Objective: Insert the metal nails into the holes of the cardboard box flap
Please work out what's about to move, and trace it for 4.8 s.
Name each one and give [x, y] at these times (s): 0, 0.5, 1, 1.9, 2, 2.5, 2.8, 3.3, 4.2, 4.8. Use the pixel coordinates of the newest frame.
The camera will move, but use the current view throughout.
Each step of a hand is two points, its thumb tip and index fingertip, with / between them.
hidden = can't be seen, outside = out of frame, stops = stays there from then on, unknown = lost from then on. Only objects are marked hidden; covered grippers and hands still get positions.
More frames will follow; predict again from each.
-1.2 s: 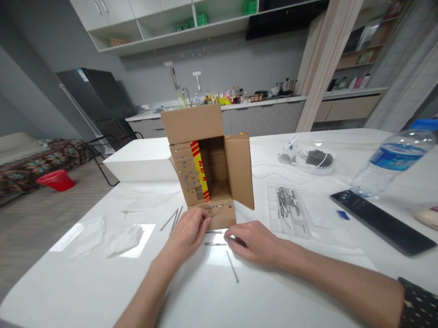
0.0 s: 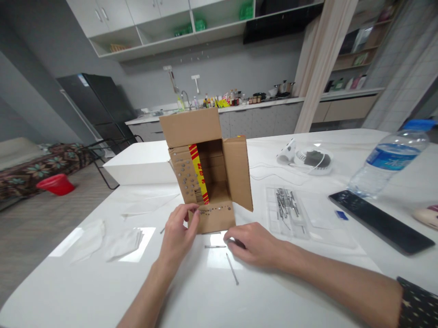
metal nail: [196, 210] [196, 208] [196, 206] [205, 213] hidden hidden hidden hidden hidden hidden
metal nail: [215, 247] [215, 247] [215, 247] [215, 247] [215, 247] [213, 246] [212, 246] [214, 238] [213, 224] hidden
left hand: [196, 212]/[198, 210] [195, 212]/[197, 210] [193, 212]/[196, 208] [203, 217]/[206, 217] [205, 218]/[207, 219] [215, 241]/[216, 241] [215, 245]/[217, 247] [214, 238]/[215, 243] [210, 224]/[210, 229] [211, 224]/[210, 227]

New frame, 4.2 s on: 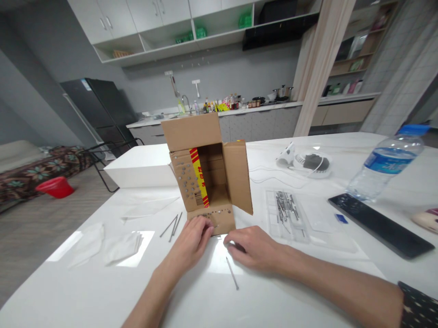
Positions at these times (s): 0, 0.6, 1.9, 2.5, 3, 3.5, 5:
metal nail: [213, 228] hidden [214, 245] [213, 237] hidden hidden [211, 245]
left hand: [211, 227]/[210, 233] [211, 228]/[211, 231] [214, 236]/[211, 241] [215, 239]/[213, 243] [213, 237]/[215, 242] [211, 229]/[212, 233] [208, 225]/[215, 222]

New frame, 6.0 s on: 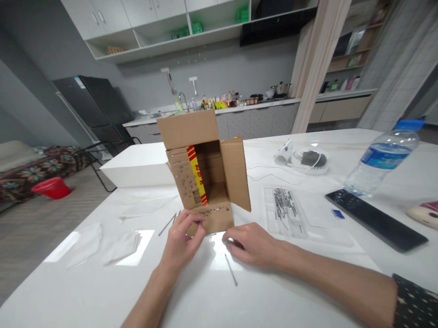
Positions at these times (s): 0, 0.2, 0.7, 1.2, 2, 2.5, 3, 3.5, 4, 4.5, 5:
left hand: [199, 223]/[205, 223] [199, 224]/[205, 223] [202, 223]/[209, 218] [202, 223]/[208, 215] [205, 227]/[211, 219] [204, 225]/[207, 210] [202, 226]/[209, 224] [209, 229]/[209, 226] [205, 227]/[209, 228] [206, 227]/[210, 226] [209, 230]/[213, 233]

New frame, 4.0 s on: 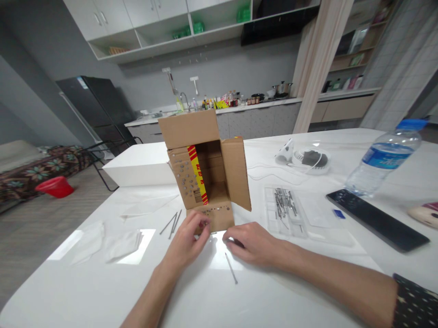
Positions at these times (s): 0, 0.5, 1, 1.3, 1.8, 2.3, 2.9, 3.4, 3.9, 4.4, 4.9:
metal nail: [209, 241] [209, 241] [209, 241] [211, 243] [211, 245] [209, 251] [210, 261] [212, 255] [215, 249] [217, 243] [215, 241]
left hand: [206, 226]/[209, 227] [207, 225]/[211, 225] [210, 229]/[213, 232] [211, 229]/[214, 232] [211, 231]/[214, 234] [211, 232]/[214, 234] [215, 233]/[218, 236] [218, 240]/[220, 245] [221, 247]/[220, 252] [211, 231]/[212, 235] [193, 208]/[193, 210]

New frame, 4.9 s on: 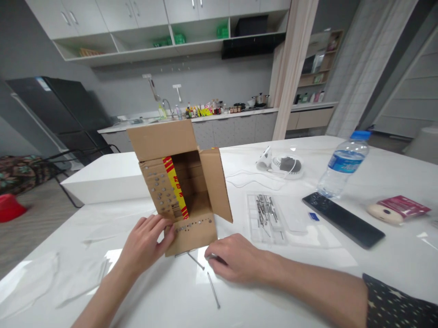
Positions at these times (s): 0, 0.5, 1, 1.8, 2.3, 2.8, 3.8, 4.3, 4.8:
metal nail: [196, 261] [196, 261] [196, 261] [200, 252] [180, 229] [180, 224] hidden hidden hidden
left hand: [172, 225]/[171, 228] [175, 232]/[176, 232] [175, 235]/[177, 236] [193, 251]/[196, 258] [176, 233]/[180, 226] [176, 229]/[179, 224] [188, 262]/[197, 263] [197, 288]/[203, 288] [200, 289]/[203, 291]
right hand: [213, 260]/[210, 263] [214, 260]/[210, 265] [215, 261]/[210, 264] [214, 260]/[213, 265] [215, 260]/[210, 264] [214, 260]/[210, 264] [214, 256]/[212, 262] [214, 255]/[207, 256] [215, 253]/[207, 253]

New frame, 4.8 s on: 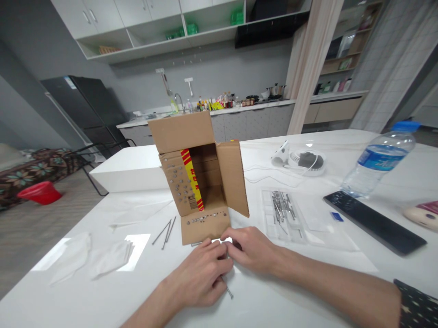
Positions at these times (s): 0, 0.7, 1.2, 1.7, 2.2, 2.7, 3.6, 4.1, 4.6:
metal nail: [225, 285] [224, 279] [223, 277] [216, 259] [202, 221] [202, 217] [205, 216] hidden hidden
left hand: [215, 277]/[219, 280] [210, 272]/[216, 273] [210, 273]/[216, 273] [203, 260]/[209, 262] [200, 224]/[205, 220] [204, 219]/[207, 217] [204, 218]/[206, 216] [194, 219]/[197, 217] [187, 222]/[188, 224]
right hand: [230, 245]/[222, 245] [229, 245]/[222, 246] [229, 245]/[222, 246] [229, 245]/[223, 246] [227, 244]/[223, 247] [227, 245]/[223, 249] [229, 246]/[225, 251] stops

